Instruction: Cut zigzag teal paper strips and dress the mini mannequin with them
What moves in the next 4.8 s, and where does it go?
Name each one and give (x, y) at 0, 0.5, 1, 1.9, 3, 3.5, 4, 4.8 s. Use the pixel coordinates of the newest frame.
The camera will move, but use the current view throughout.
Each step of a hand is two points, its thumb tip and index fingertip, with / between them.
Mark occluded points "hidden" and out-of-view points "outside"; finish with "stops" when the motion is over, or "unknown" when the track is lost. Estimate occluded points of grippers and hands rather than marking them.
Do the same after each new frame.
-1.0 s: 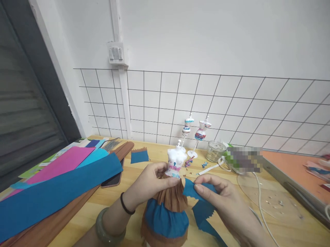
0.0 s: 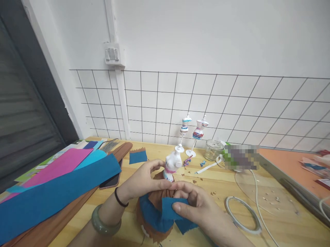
mini mannequin with brown and teal paper skirt: (160, 196) (158, 191) (160, 190) (167, 202) (171, 206) (174, 207) (176, 208) (177, 210)
teal zigzag paper strip: (178, 213) (181, 214) (185, 208) (189, 204) (192, 209) (194, 211) (195, 211) (198, 205)
left hand: (172, 184)/(173, 168) (167, 176)/(174, 162) (167, 173)/(176, 166) (177, 180)/(168, 155) (178, 181)/(171, 157) (179, 183)/(172, 158) (180, 181)/(171, 155) (180, 181)/(174, 158)
right hand: (172, 205)/(168, 192) (176, 202)/(178, 203) (177, 197)/(175, 186) (183, 187)/(183, 183) (186, 184)/(189, 186) (186, 183)/(188, 186) (187, 182)/(188, 186) (187, 187)/(190, 189)

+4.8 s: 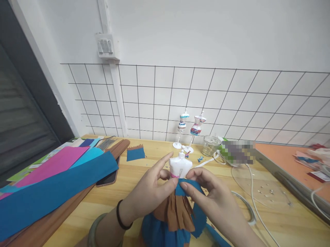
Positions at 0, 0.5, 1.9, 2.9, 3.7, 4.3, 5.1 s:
teal zigzag paper strip: (195, 200) (186, 193) (187, 196) stops
left hand: (177, 177)/(171, 154) (176, 172)/(181, 161) (178, 181)/(183, 163) (177, 181)/(181, 163) (178, 182)/(181, 170) (178, 184)/(183, 170) (178, 185)/(183, 172)
right hand: (184, 182)/(187, 185) (184, 181)/(184, 181) (183, 184)/(180, 189) (183, 183)/(181, 190) (184, 186)/(182, 194) (182, 185)/(182, 192) (183, 183)/(184, 191)

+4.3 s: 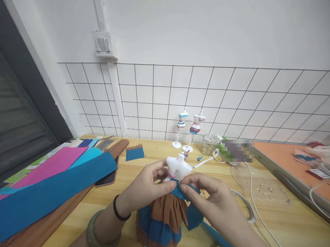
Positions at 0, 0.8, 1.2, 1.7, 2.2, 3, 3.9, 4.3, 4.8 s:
teal zigzag paper strip: (186, 196) (186, 196) (185, 195) (192, 205) (187, 198) (180, 201) stops
left hand: (178, 184)/(182, 170) (178, 184)/(182, 172) (177, 187)/(185, 168) (184, 189)/(185, 170) (180, 188)/(183, 174) (172, 191)/(176, 173) (175, 191)/(179, 174) (173, 192)/(178, 173) (172, 193)/(178, 170)
right hand: (182, 184)/(181, 191) (182, 182)/(183, 191) (183, 182)/(184, 190) (183, 182)/(183, 188) (183, 184)/(183, 194) (181, 193)/(180, 195) (180, 190)/(175, 195) stops

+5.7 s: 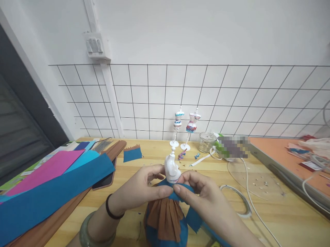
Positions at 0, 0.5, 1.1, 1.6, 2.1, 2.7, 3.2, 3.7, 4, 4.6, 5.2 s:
mini mannequin with brown and teal paper skirt: (167, 207) (167, 207) (165, 207) (166, 208) (167, 211) (168, 214) (167, 213) (166, 209) (166, 209) (159, 203) (157, 207)
teal zigzag paper strip: (176, 196) (177, 195) (176, 195) (173, 195) (175, 194) (173, 192) (173, 191) (180, 189) (180, 188) (177, 186) (170, 191)
left hand: (174, 190)/(181, 175) (175, 185)/(182, 175) (169, 184)/(177, 164) (170, 188)/(181, 174) (171, 193)/(183, 179) (173, 198)/(184, 175) (172, 199)/(184, 174) (180, 187)/(184, 176) (182, 189)/(183, 174) (171, 177)/(173, 169) (173, 177)/(172, 166)
right hand: (174, 185)/(176, 188) (174, 183)/(179, 187) (176, 186)/(172, 189) (174, 190)/(175, 190) (173, 186)/(181, 188) (174, 184)/(181, 185) (174, 184)/(180, 184) (174, 183)/(182, 184) (173, 183)/(182, 185) (176, 191)/(177, 184) (175, 191)/(170, 191)

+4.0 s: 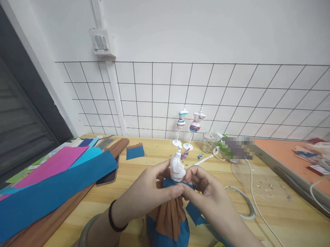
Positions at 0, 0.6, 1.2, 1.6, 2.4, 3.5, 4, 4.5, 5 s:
mini mannequin with brown and teal paper skirt: (171, 207) (163, 201) (161, 205) (159, 204) (158, 202) (165, 204) (164, 203) stops
teal zigzag paper strip: (185, 187) (181, 185) (174, 190) (174, 193) (173, 189) (181, 191) (184, 187) (179, 196) (180, 190)
left hand: (187, 188)/(188, 174) (175, 176)/(177, 168) (178, 176)/(176, 165) (175, 175)/(170, 169) (174, 173)/(167, 169) (177, 189)/(182, 175) (173, 187)/(180, 173) (168, 186)/(174, 173) (170, 186)/(179, 175)
right hand: (177, 182)/(186, 184) (180, 190)/(182, 183) (179, 190)/(174, 190) (182, 193)/(176, 196) (182, 202)/(172, 204) (178, 189)/(184, 195) (179, 185)/(181, 190) (177, 197)/(174, 200) (177, 190)/(173, 194)

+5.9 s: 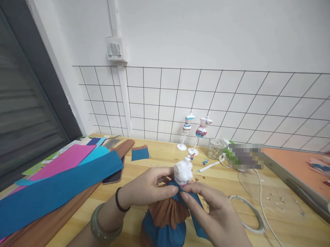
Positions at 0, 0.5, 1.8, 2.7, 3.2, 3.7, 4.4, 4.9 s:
teal zigzag paper strip: (190, 196) (192, 196) (186, 203) (191, 204) (192, 204) (190, 203) (191, 193) (188, 194)
left hand: (180, 190)/(191, 181) (180, 192)/(193, 182) (180, 189)/(193, 181) (181, 195)/(196, 184) (180, 198)/(194, 188) (181, 199)/(194, 186) (187, 185)/(193, 184) (181, 187)/(189, 181)
right hand: (184, 194)/(180, 192) (184, 193)/(183, 195) (184, 194)/(182, 195) (187, 191)/(189, 196) (186, 190)/(190, 197) (186, 188)/(193, 195) (184, 189)/(189, 191) (184, 187)/(183, 192)

